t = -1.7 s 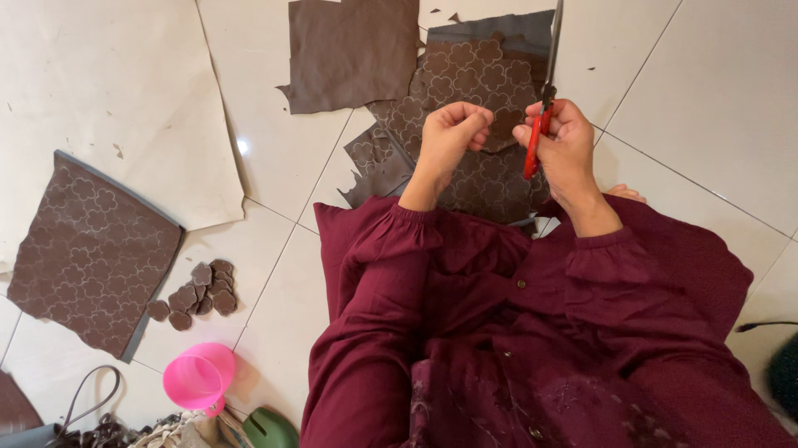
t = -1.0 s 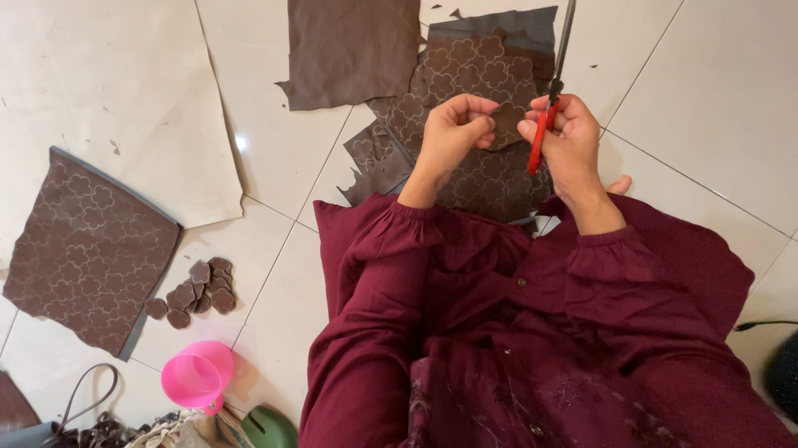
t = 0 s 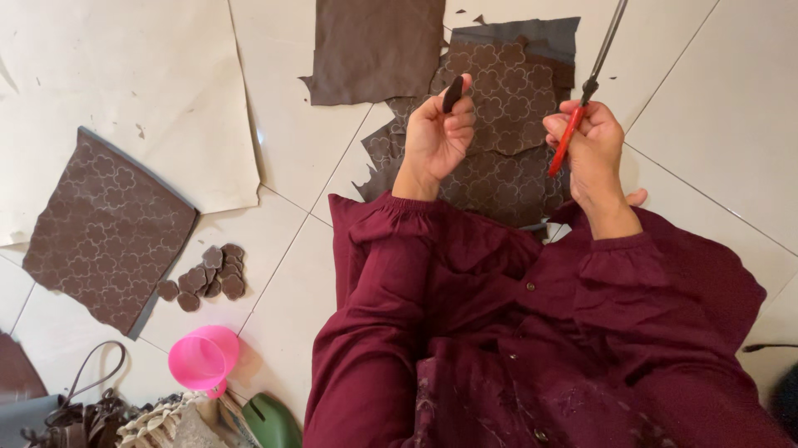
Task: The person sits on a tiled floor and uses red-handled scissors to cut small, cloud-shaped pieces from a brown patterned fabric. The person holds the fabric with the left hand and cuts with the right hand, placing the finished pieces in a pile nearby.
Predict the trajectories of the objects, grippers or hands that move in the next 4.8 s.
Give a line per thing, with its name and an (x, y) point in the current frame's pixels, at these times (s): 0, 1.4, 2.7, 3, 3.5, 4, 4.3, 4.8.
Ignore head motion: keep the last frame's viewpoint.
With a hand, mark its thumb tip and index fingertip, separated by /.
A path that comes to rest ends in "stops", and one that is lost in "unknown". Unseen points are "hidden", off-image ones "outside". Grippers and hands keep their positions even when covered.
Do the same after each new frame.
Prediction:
red-handled scissors: (585, 97) (632, 78) (625, 87) (656, 87) (645, 99) (616, 85) (634, 98) (644, 100)
brown flower-patterned fabric sheet: (503, 95) (503, 95) (508, 87) (518, 98) (513, 119) (521, 75) (542, 74) (537, 80)
left hand: (452, 88)/(469, 71) (476, 115)/(433, 85) (467, 135)/(482, 105) (448, 110)/(487, 133) (485, 155)/(500, 142) (494, 113)/(498, 98) (466, 122)/(489, 99) (496, 124)/(492, 109)
right hand: (551, 115)/(565, 102) (584, 69)/(597, 76) (571, 86)/(604, 71) (587, 89)/(626, 71) (590, 92)/(624, 78) (560, 107)/(589, 94) (592, 97)/(624, 88) (599, 92)/(635, 84)

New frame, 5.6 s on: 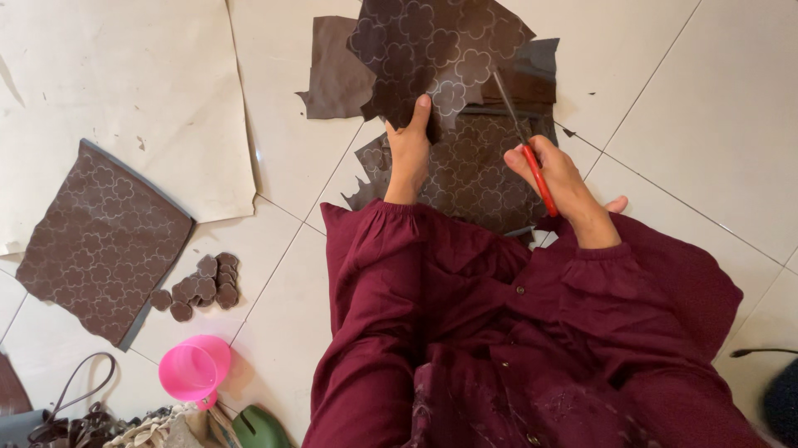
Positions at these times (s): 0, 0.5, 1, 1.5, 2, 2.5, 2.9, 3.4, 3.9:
red-handled scissors: (522, 138) (531, 133) (532, 132) (536, 133) (540, 137) (539, 140) (537, 139) (535, 137) (530, 137)
brown flower-patterned fabric sheet: (436, 52) (471, 64) (473, 63) (469, 64) (461, 70) (465, 73) (475, 72) stops
left hand: (425, 87)/(419, 77) (446, 101)/(448, 105) (443, 103)/(445, 107) (441, 103)/(442, 112) (436, 102)/(436, 111) (438, 104)/(438, 114) (442, 107)/(443, 114) stops
right hand: (498, 147)/(516, 158) (511, 137)/(510, 149) (513, 139)/(517, 152) (517, 138)/(525, 156) (517, 151)/(544, 163) (526, 152)/(532, 171) (528, 148)/(535, 174) (528, 141)/(526, 173) (529, 142)/(526, 174)

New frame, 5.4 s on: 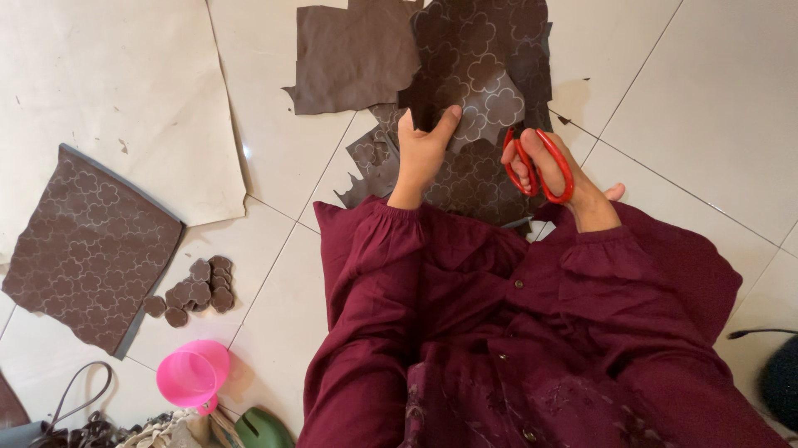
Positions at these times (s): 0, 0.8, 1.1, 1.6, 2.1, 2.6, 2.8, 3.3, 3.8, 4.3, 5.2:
red-handled scissors: (525, 139) (526, 141) (528, 141) (535, 135) (538, 117) (540, 116) (541, 115) (544, 116) (546, 117) (547, 116) (549, 111)
brown flower-patterned fabric sheet: (478, 68) (484, 73) (485, 76) (488, 76) (485, 72) (489, 77) (495, 81) (495, 88) (496, 92) (493, 96) (488, 103)
left hand: (457, 109)/(453, 107) (466, 113)/(462, 112) (468, 117)/(464, 122) (470, 120)/(467, 122) (468, 121)/(466, 119) (467, 125)/(467, 118) (469, 130)/(467, 122) (469, 135)/(468, 124) (475, 140)/(474, 130) (479, 142)/(477, 131) (474, 145)/(471, 143)
right hand: (524, 125)/(505, 161) (514, 120)/(503, 155) (521, 119)/(503, 155) (526, 123)/(514, 160) (532, 126)/(512, 149) (531, 124)/(534, 154) (540, 126)/(534, 154) (555, 132)/(535, 163) (570, 123)/(524, 165) (571, 124)/(520, 151) (577, 107)/(538, 159)

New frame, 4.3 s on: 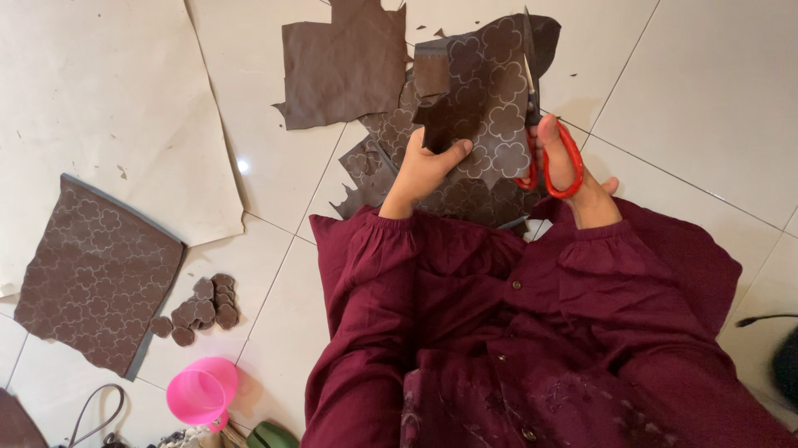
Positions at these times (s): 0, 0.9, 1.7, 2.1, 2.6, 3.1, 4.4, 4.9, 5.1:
red-handled scissors: (535, 113) (536, 109) (502, 134) (491, 143) (488, 136) (492, 137) (504, 136) stops
brown flower-patterned fabric sheet: (480, 97) (476, 104) (400, 64) (407, 66) (424, 70) (426, 69) (429, 74) (440, 77) (440, 77)
left hand: (469, 144)/(467, 133) (465, 146)/(461, 144) (425, 104)/(409, 91) (435, 102)/(412, 88) (452, 108)/(432, 93) (452, 110)/(431, 93) (450, 114)/(432, 96) (456, 121)/(440, 98) (456, 120)/(442, 98)
right hand: (558, 121)/(511, 149) (563, 103)/(529, 156) (490, 143)/(485, 155) (476, 161)/(481, 159) (468, 149)/(468, 153) (474, 147)/(480, 162) (487, 152)/(509, 168) (487, 149)/(500, 171) (493, 148)/(504, 174)

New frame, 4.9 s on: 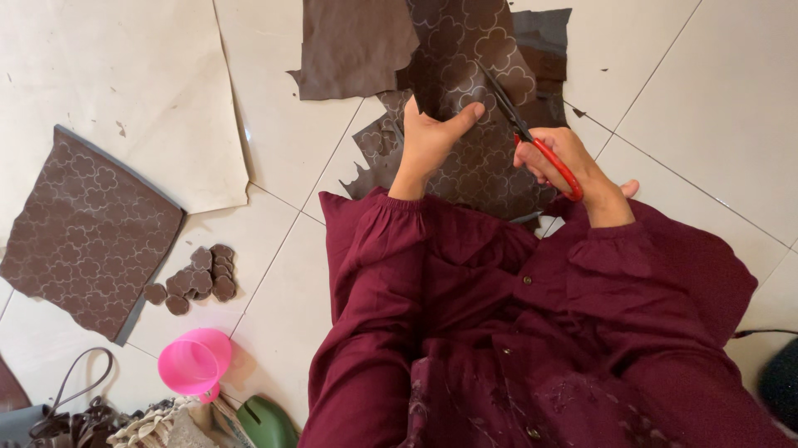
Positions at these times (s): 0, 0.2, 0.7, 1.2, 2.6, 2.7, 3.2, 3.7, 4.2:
red-handled scissors: (522, 131) (523, 131) (520, 132) (518, 133) (522, 136) (522, 138) (523, 148) stops
brown flower-patterned fabric sheet: (468, 60) (467, 60) (483, 69) (483, 69) (481, 67) (483, 69) (489, 76) (478, 70) (470, 75)
left hand: (479, 108)/(465, 82) (479, 107)/(466, 82) (490, 117)/(477, 88) (490, 115)/(478, 88) (475, 101)/(475, 94) (478, 102)/(478, 99) (488, 108)/(489, 104) (437, 93)/(436, 72) (464, 96)/(461, 80)
right hand: (508, 141)/(518, 164) (516, 139)/(521, 167) (523, 133)/(506, 165) (514, 131)/(507, 165) (510, 132)/(503, 162) (513, 133)/(498, 159) (518, 135)/(495, 161) (500, 160)/(532, 164) (504, 160)/(518, 172)

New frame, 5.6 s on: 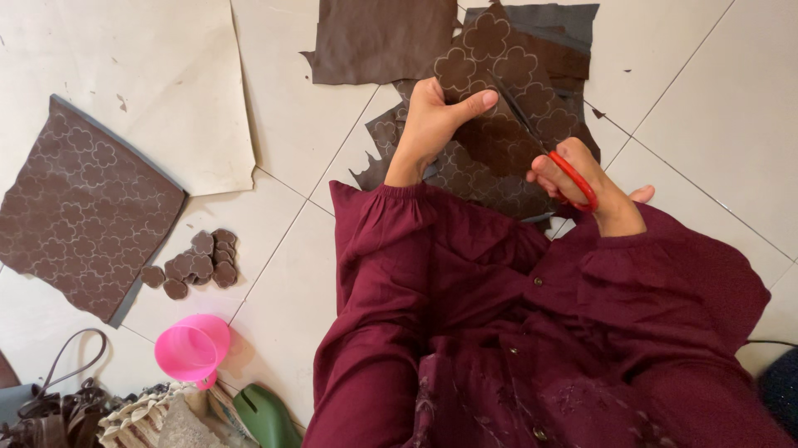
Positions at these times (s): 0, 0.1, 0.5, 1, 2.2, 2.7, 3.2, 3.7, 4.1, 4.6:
red-handled scissors: (544, 149) (542, 147) (539, 142) (537, 145) (532, 147) (529, 147) (530, 146) (530, 148) (529, 146) (527, 140)
brown flower-patterned fabric sheet: (499, 77) (500, 73) (491, 64) (484, 67) (478, 80) (479, 83) (480, 87) (480, 90) (482, 96) (485, 108)
left hand: (492, 96)/(488, 89) (491, 98)/(490, 90) (488, 93)/(487, 86) (489, 92)/(487, 84) (488, 93)/(486, 93) (492, 96)/(490, 97) (496, 98)/(495, 99) (496, 99)/(495, 101) (499, 104)/(500, 102) (503, 113)/(506, 108)
right hand: (529, 152)/(547, 185) (527, 157)/(546, 186) (523, 154)/(550, 182) (530, 153)/(547, 187) (522, 155)/(547, 184) (520, 154)/(540, 189) (530, 152)/(540, 181) (535, 158)/(545, 182) (539, 153)/(549, 186) (545, 147)/(549, 186)

